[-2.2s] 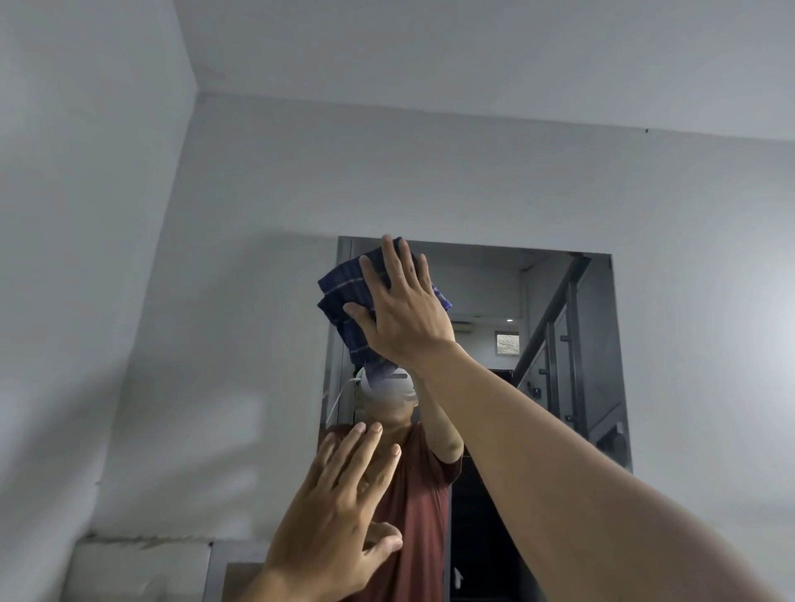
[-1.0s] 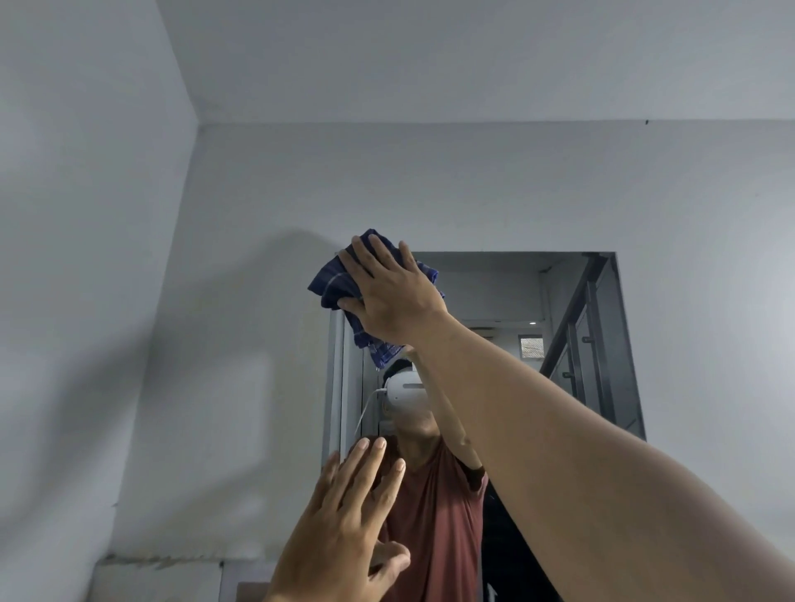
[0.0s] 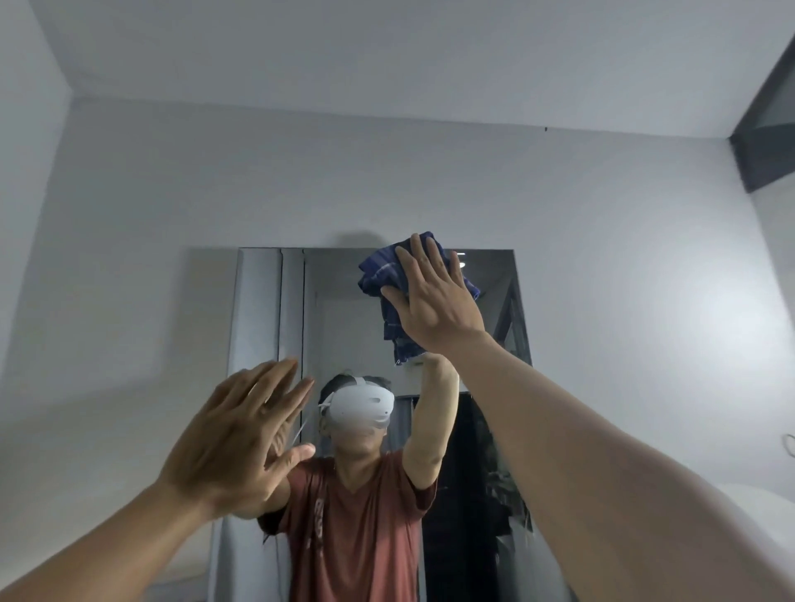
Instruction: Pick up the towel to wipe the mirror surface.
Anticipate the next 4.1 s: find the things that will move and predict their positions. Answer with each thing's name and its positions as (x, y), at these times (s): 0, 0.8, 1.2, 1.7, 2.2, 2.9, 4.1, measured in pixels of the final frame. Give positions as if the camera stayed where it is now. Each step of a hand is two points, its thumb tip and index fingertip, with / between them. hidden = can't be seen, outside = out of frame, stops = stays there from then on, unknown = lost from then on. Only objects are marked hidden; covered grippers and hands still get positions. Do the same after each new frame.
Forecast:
blue plaid towel: (415, 285) (460, 288) (483, 292) (492, 361) (477, 366) (293, 336) (393, 403)
left hand: (309, 454)/(304, 378) (307, 453)/(306, 383) (308, 452)/(304, 384) (303, 452)/(295, 401) outside/(301, 508) outside/(293, 530) outside/(295, 564)
right hand: (388, 282)/(404, 247) (439, 284)/(456, 247) (465, 285)/(483, 250) (475, 352)/(498, 319) (452, 355)/(481, 326) (256, 350)/(276, 309) (357, 408)/(371, 361)

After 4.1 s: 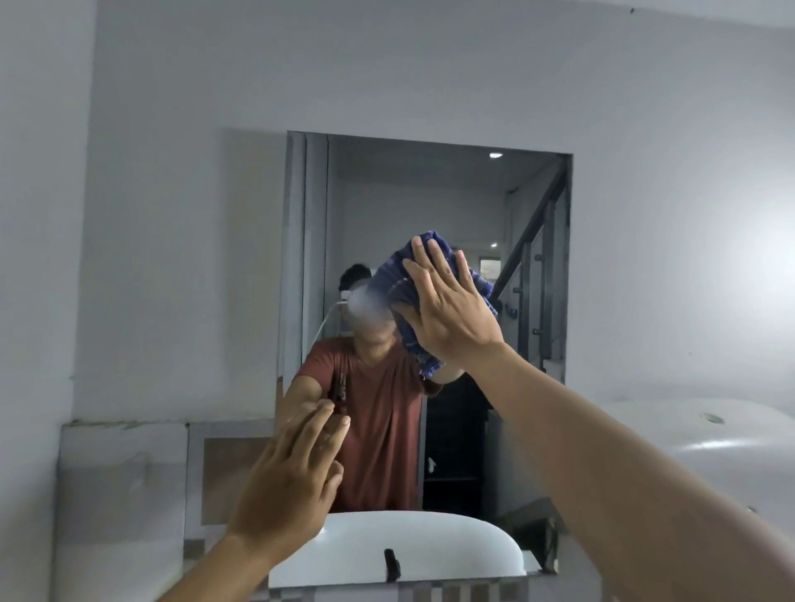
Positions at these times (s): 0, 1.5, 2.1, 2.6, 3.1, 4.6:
blue plaid towel: (432, 298) (520, 377) (402, 378) (318, 417) (401, 413) (490, 448)
left hand: (337, 469)/(341, 419) (342, 340)/(337, 281) (331, 309)/(333, 245) (331, 309)/(334, 245) (330, 308)/(335, 250) (324, 361)/(328, 296)
right hand: (400, 298)/(413, 258) (502, 368)/(528, 338) (374, 386)/(387, 350) (296, 442)/(282, 416) (376, 438)/(364, 397) (472, 448)/(497, 411)

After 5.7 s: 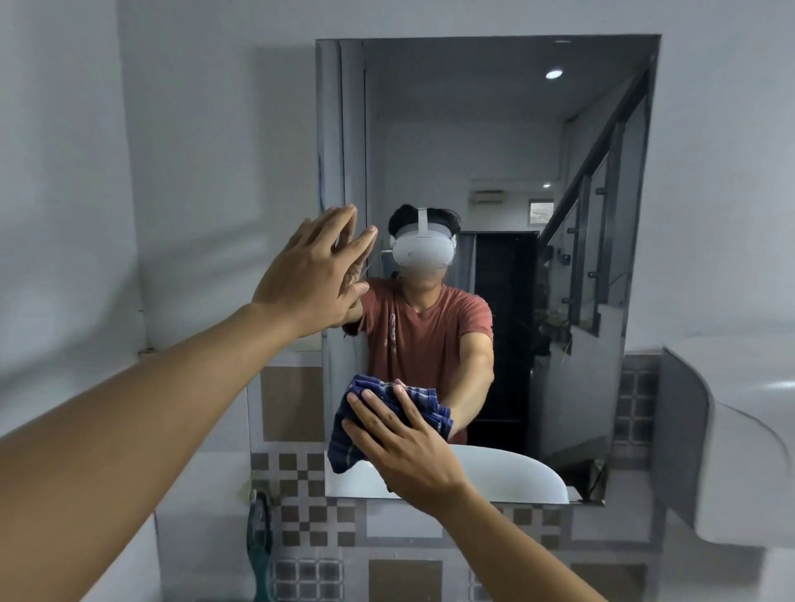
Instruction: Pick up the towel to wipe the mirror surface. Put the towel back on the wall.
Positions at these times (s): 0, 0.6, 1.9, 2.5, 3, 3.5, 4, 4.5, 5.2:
blue plaid towel: (386, 416) (510, 367) (414, 421) (409, 459) (544, 435) (551, 499) (431, 464) (359, 528) (346, 511)
left hand: (364, 288)/(367, 226) (367, 354)/(369, 289) (351, 346)/(362, 291) (353, 363)/(361, 305) (369, 388)/(373, 321) (367, 383)/(374, 322) (367, 381)/(374, 323) (365, 384)/(373, 325) (327, 452)/(326, 455)
right hand: (378, 449)/(354, 415) (483, 383)/(493, 338) (400, 447)/(392, 403) (400, 488)/(375, 449) (524, 449)/(540, 402) (533, 516)/(546, 467) (427, 495)/(404, 449) (351, 552)/(326, 533) (376, 468)/(346, 445)

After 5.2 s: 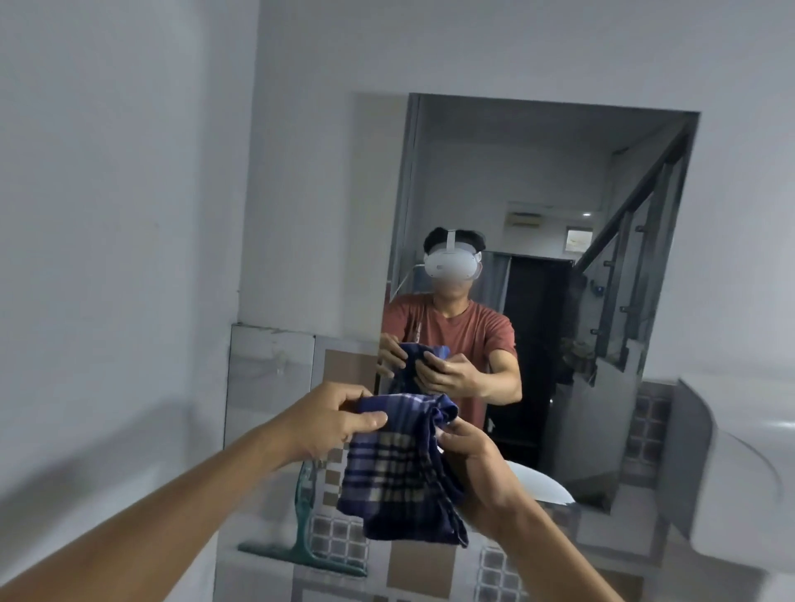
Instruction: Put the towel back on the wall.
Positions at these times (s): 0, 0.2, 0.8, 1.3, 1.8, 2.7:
blue plaid towel: (400, 464) (365, 454) (273, 390) (276, 367) stops
left hand: (389, 417)/(386, 421) (359, 394)/(345, 407) (251, 343)/(256, 336) (250, 333)/(264, 329) (255, 353)/(266, 336) (264, 344)/(274, 328)
right hand: (426, 435)/(403, 415) (418, 431)/(385, 422) (311, 360)/(293, 340) (298, 352)/(287, 330) (284, 359)/(285, 351) (299, 359)/(280, 349)

